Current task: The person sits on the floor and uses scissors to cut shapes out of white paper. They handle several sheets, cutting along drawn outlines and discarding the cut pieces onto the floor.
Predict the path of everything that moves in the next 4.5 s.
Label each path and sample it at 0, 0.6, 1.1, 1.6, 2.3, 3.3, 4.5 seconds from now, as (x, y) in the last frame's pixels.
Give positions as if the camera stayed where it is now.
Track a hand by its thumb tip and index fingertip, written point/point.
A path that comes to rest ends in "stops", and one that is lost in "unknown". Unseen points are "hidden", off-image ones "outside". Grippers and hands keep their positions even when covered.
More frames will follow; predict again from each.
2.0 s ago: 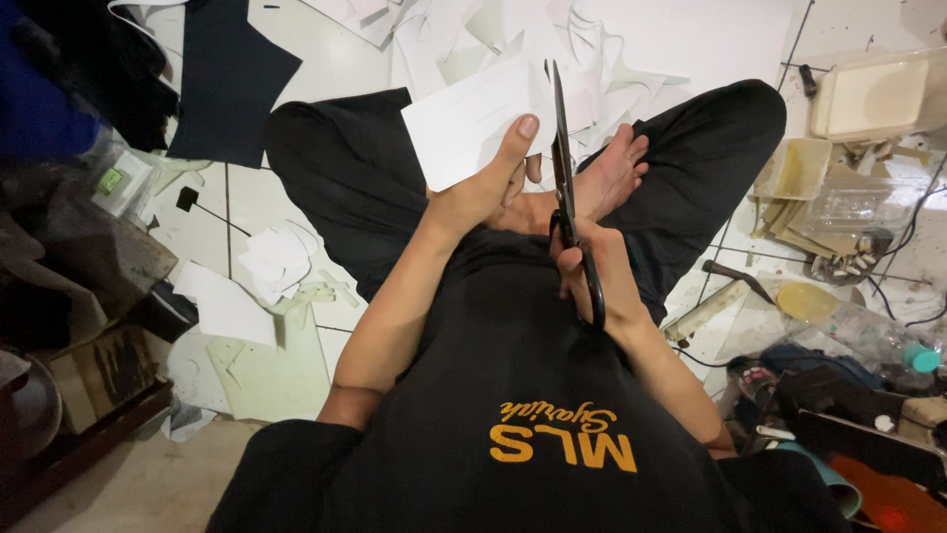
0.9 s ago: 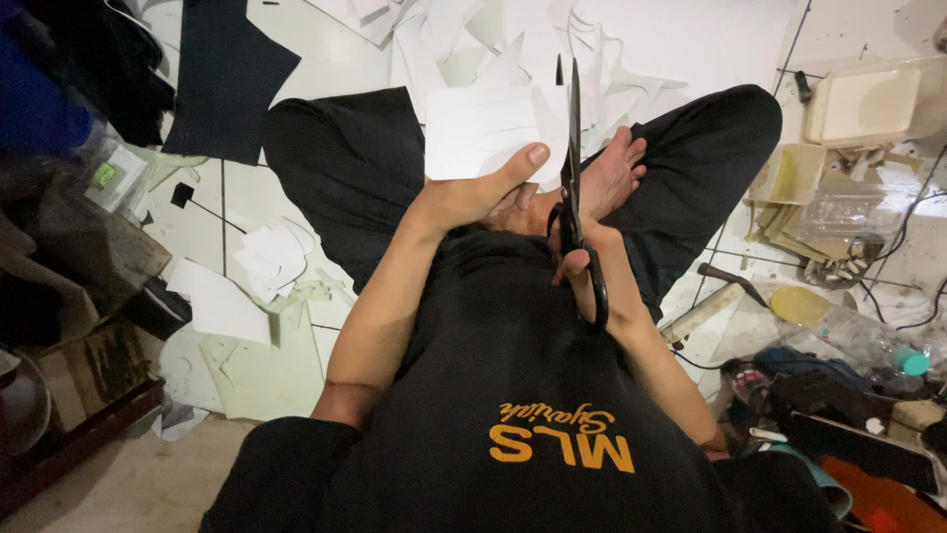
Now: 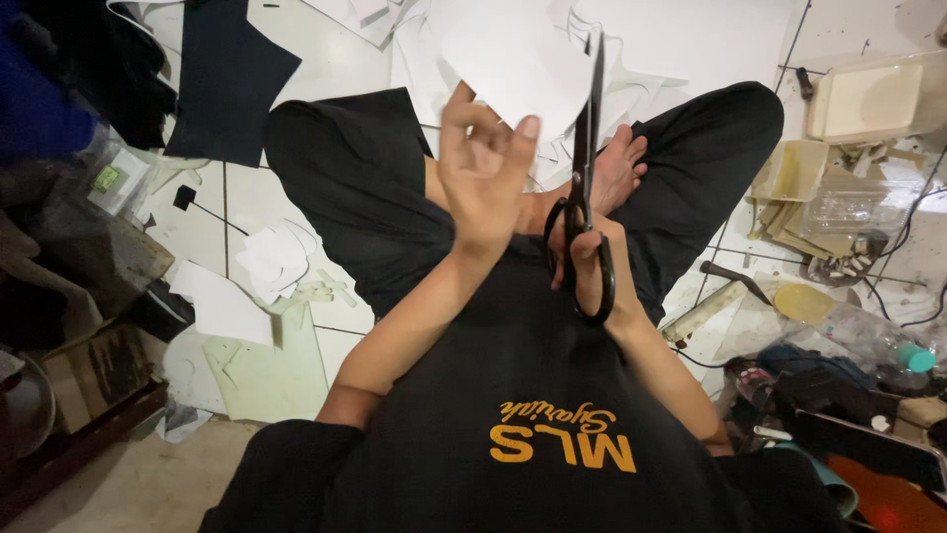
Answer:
large black scissors: (582, 181) (581, 176) (574, 186) (571, 191) (570, 203) (569, 199) (578, 193)
white paper piece with drawn outline: (515, 67) (523, 79) (516, 86) (514, 88) (520, 92) (524, 105) (537, 127)
left hand: (536, 135)/(502, 136) (556, 126)/(530, 78) (552, 122)/(525, 66) (553, 128)/(516, 43) (553, 138)/(526, 32) (551, 142)/(527, 38) (561, 171)/(550, 73)
right hand: (593, 244)/(554, 268) (588, 240)/(555, 246) (583, 262)/(558, 265) (583, 263)/(562, 273) (580, 282)/(568, 278) (572, 281)/(565, 276) (577, 261)/(567, 266)

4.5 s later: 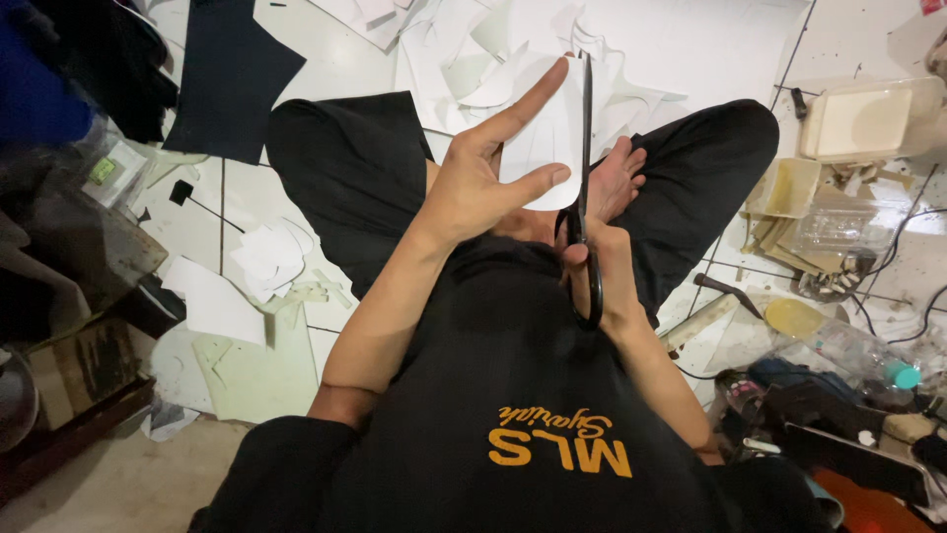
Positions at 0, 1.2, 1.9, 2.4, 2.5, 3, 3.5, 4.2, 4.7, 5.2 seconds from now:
large black scissors: (582, 200) (688, 98) (559, 165) (562, 167) (561, 167) (562, 176) (565, 171) (564, 182) stops
white paper piece with drawn outline: (545, 133) (525, 83) (502, 57) (504, 54) (504, 54) (519, 56) (547, 59) (565, 66) (586, 66) (576, 68)
left hand: (567, 178)/(560, 81) (545, 167)/(537, 120) (540, 111)/(516, 72) (547, 117)/(522, 76) (546, 119)/(522, 76) (545, 114)/(524, 70) (547, 116)/(513, 55) (547, 122)/(522, 49) (558, 134)/(545, 54) (544, 127)/(520, 26)
right hand: (581, 266)/(568, 272) (584, 135)/(613, 132) (544, 174)/(621, 154) (565, 242)/(554, 158) (561, 169)/(628, 145) (614, 166)/(626, 151) (577, 249)/(543, 252) (574, 262)/(546, 263) (611, 163)/(630, 152) (616, 165)/(626, 154)

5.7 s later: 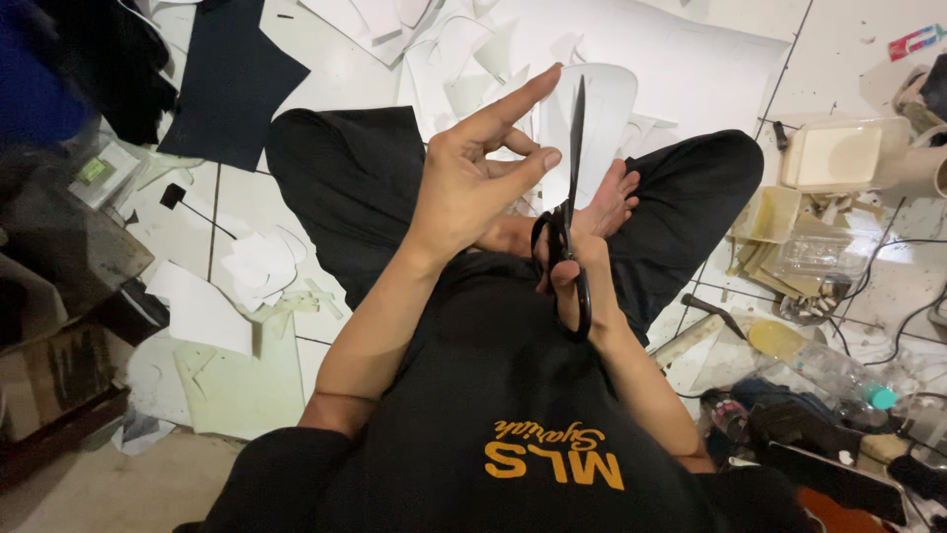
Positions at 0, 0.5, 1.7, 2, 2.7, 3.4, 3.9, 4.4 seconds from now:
large black scissors: (568, 207) (567, 220) (574, 217) (570, 213) (577, 215) (574, 222) (578, 233) (572, 227)
white paper piece with drawn outline: (592, 126) (590, 143) (602, 167) (608, 143) (622, 152) (619, 139) (623, 155) (612, 143)
left hand: (557, 166)/(549, 87) (547, 122)/(541, 113) (553, 153)/(547, 132) (556, 167)/(539, 161) (561, 165)/(547, 172) (556, 166)/(540, 184) (561, 177)/(541, 195) (553, 177)/(544, 187)
right hand: (576, 285)/(613, 180) (590, 291)/(542, 290) (591, 292)/(547, 286) (602, 287)/(551, 309) (617, 294)/(551, 289) (635, 300)/(543, 306) (619, 314)/(581, 304) (623, 309)/(564, 315)

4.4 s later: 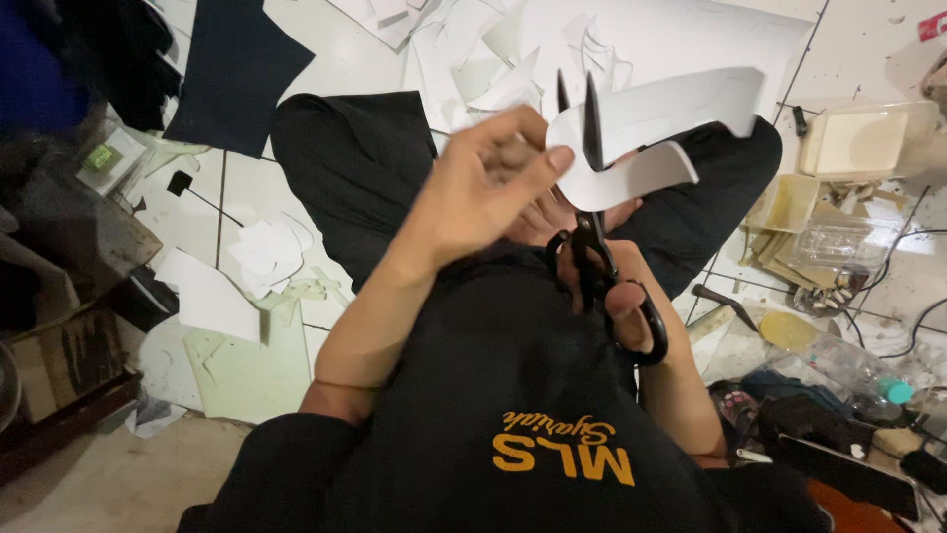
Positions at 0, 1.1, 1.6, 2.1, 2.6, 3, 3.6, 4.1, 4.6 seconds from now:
white paper piece with drawn outline: (633, 129) (607, 132) (576, 90) (575, 98) (591, 112) (600, 107) (593, 114) (587, 116) (605, 149)
left hand: (571, 166)/(560, 176) (576, 165)/(562, 180) (573, 169)/(480, 7) (576, 157)/(530, 42) (573, 160)/(577, 141) (580, 159)/(582, 118) (584, 166)/(576, 110) (582, 169)/(566, 103) (591, 196)/(588, 118)
right hand: (643, 305)/(578, 308) (648, 290)/(561, 291) (664, 298)/(578, 321) (651, 293)/(578, 304) (656, 311)/(574, 299) (645, 297)/(573, 292) (616, 304)/(578, 290) (581, 296)/(572, 289) (602, 292)/(563, 270)

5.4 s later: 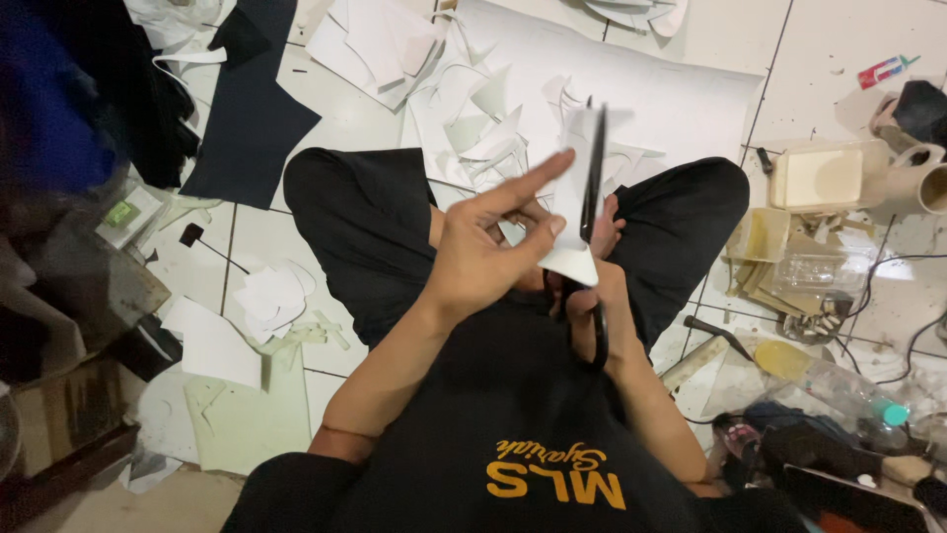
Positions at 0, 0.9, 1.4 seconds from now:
large black scissors: (584, 237) (579, 235) (560, 241)
white paper piece with drawn outline: (571, 200) (536, 222) (496, 215)
left hand: (559, 231)/(560, 167) (521, 253)/(556, 191) (486, 230)/(513, 184)
right hand: (575, 303)/(559, 306) (563, 288)/(561, 312) (564, 289)/(577, 318)

